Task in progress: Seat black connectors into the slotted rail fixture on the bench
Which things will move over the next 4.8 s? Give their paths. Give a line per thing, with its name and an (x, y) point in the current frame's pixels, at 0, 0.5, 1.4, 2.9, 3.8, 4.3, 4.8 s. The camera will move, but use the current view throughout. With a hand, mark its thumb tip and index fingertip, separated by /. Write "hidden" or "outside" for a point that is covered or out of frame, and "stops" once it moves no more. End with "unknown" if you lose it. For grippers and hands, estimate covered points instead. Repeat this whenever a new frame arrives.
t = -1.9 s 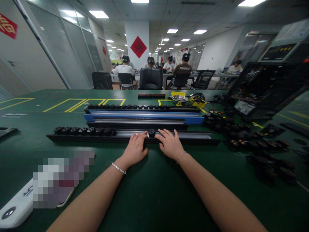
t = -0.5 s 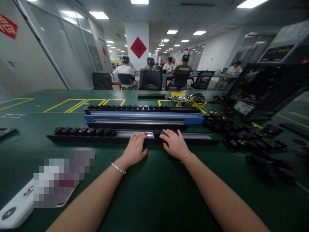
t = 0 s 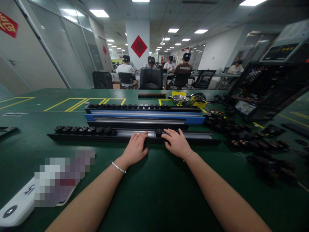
small black connector: (159, 133) (160, 133) (162, 133) (173, 134) stops
right hand: (166, 142)/(161, 137) (168, 142)/(162, 137) (168, 142)/(163, 137) (169, 135)/(171, 130) (167, 133)/(168, 131) (170, 132)/(170, 132) (170, 133)/(171, 130)

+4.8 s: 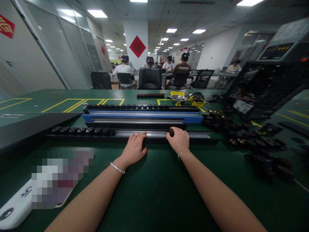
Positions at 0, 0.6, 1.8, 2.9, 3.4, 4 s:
small black connector: (171, 132) (172, 132) (176, 133) (177, 132) (179, 132) (182, 132)
right hand: (169, 133)/(169, 130) (170, 133)/(171, 128) (173, 133)/(175, 129) (176, 133)/(177, 127) (178, 133)/(179, 126) (180, 133)/(183, 125)

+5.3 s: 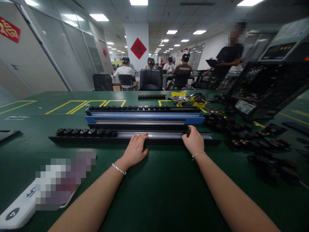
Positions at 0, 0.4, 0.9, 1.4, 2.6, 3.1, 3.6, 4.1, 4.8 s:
small black connector: (189, 132) (190, 132) (191, 132) (196, 133) (199, 132) (202, 132) (204, 132) (207, 132) (213, 132)
right hand: (187, 135)/(188, 126) (188, 135)/(190, 126) (190, 135)/(190, 126) (194, 135)/(194, 128) (197, 135)/(198, 127) (200, 135)/(200, 127) (202, 135)/(203, 128) (205, 135)/(205, 127) (210, 135)/(211, 129)

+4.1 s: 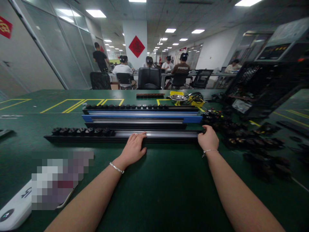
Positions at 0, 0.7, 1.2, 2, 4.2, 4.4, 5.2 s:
small black connector: (204, 131) (210, 131) (215, 131) (220, 132) hidden hidden hidden
left hand: (144, 148)/(147, 137) (144, 148)/(148, 137) (144, 148)/(147, 137) (144, 148)/(147, 137) (118, 135)/(113, 131) stops
right hand: (202, 133)/(203, 126) (208, 134)/(208, 127) (212, 134)/(213, 128) (217, 134)/(216, 129) unknown

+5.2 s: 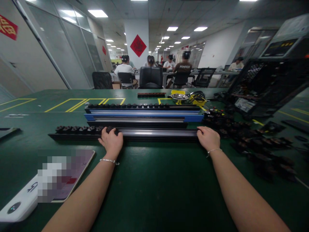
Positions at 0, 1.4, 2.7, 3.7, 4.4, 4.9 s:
small black connector: (113, 131) (118, 131) (121, 131) (124, 131) (125, 131) (128, 131)
left hand: (119, 133)/(116, 129) (124, 134)/(122, 130) (127, 134)/(126, 130) (129, 134)/(129, 131) (131, 135)/(130, 131) (134, 136)/(133, 130)

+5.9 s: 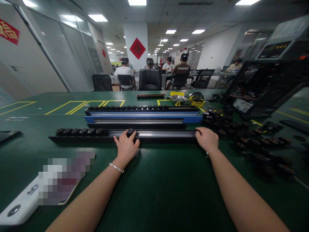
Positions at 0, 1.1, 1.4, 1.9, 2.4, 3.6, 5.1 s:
small black connector: (131, 132) (136, 132) (138, 132) (140, 132) (142, 132) (143, 132) (146, 133)
left hand: (137, 139)/(135, 132) (140, 142)/(140, 133) (141, 142)/(141, 133) (142, 143)/(143, 134) (143, 144)/(145, 135) (143, 145)/(141, 132) (143, 146)/(143, 133)
right hand: (198, 132)/(195, 129) (198, 132)/(195, 129) (198, 132)/(195, 129) (198, 131)/(195, 130) (198, 132)/(195, 130) (198, 131)/(195, 129) (177, 134)/(174, 130)

